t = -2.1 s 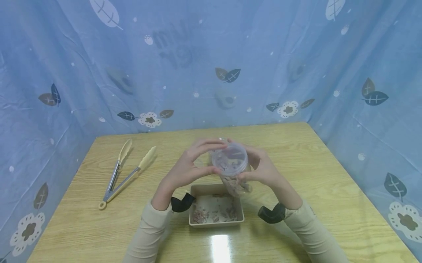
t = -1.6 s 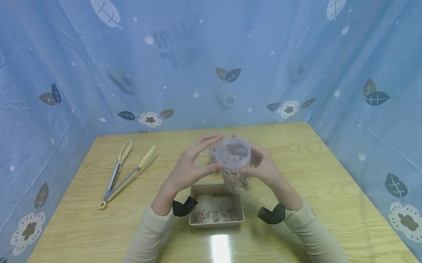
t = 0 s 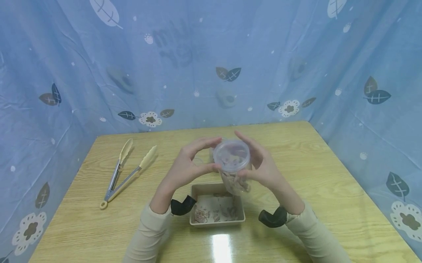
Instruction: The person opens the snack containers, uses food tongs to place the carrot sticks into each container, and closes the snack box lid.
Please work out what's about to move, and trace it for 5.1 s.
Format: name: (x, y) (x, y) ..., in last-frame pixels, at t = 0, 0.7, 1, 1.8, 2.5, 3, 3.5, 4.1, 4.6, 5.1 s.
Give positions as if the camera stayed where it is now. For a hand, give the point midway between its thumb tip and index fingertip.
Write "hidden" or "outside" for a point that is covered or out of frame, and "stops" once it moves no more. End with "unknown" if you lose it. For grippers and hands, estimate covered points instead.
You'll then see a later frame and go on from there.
clear plastic snack jar: (234, 173) (233, 178) (229, 183) (227, 169) (218, 158) (210, 138) (206, 127) (206, 132) (207, 138) (206, 138)
round translucent plastic lid: (231, 156) (229, 163) (227, 166) (226, 153) (220, 147) (213, 127) (207, 115) (206, 121) (207, 127) (207, 127)
left hand: (222, 154) (228, 164) (225, 166) (223, 156) (217, 150) (210, 128) (205, 116) (205, 122) (207, 128) (207, 128)
right hand: (237, 153) (237, 158) (235, 161) (231, 156) (225, 150) (218, 129) (212, 117) (211, 121) (212, 127) (212, 127)

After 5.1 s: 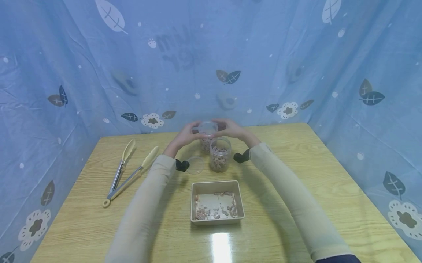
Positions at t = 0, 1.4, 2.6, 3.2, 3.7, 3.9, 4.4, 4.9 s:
round translucent plastic lid: (195, 164) (195, 164) (196, 166) (196, 167) (194, 156) (195, 153) (195, 144) (202, 146)
left hand: (207, 128) (198, 137) (199, 168) (200, 166) (200, 158) (200, 155) (199, 147) (205, 148)
right hand: (212, 127) (224, 130) (222, 151) (223, 151) (226, 148) (225, 148) (224, 151) (221, 156)

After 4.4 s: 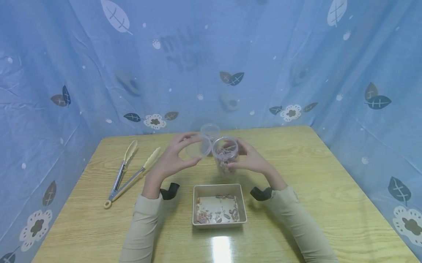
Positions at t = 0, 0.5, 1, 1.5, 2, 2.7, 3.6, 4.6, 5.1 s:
clear plastic snack jar: (226, 156) (223, 161) (222, 165) (222, 167) (221, 162) (220, 162) (218, 162) (219, 170) (218, 158)
round translucent plastic lid: (198, 146) (205, 148) (217, 154) (218, 155) (218, 150) (218, 149) (216, 151) (217, 158) (214, 146)
left hand: (202, 149) (208, 150) (219, 158) (220, 160) (220, 153) (217, 152) (220, 154) (214, 159) (219, 148)
right hand: (228, 153) (224, 158) (223, 162) (223, 162) (222, 159) (223, 158) (221, 161) (222, 164) (220, 154)

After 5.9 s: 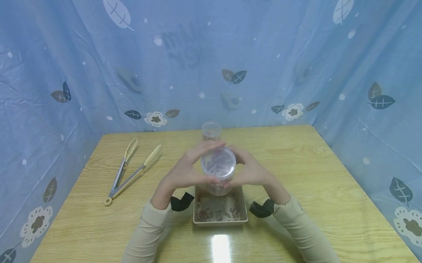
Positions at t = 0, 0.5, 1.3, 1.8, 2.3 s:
clear plastic snack jar: (219, 176) (220, 162) (217, 157) (216, 163) (215, 165)
round translucent plastic lid: (218, 162) (221, 150) (218, 147) (216, 152) (215, 154)
left hand: (222, 164) (218, 152) (215, 150) (214, 154) (213, 158)
right hand: (221, 168) (223, 158) (222, 154) (221, 156) (221, 158)

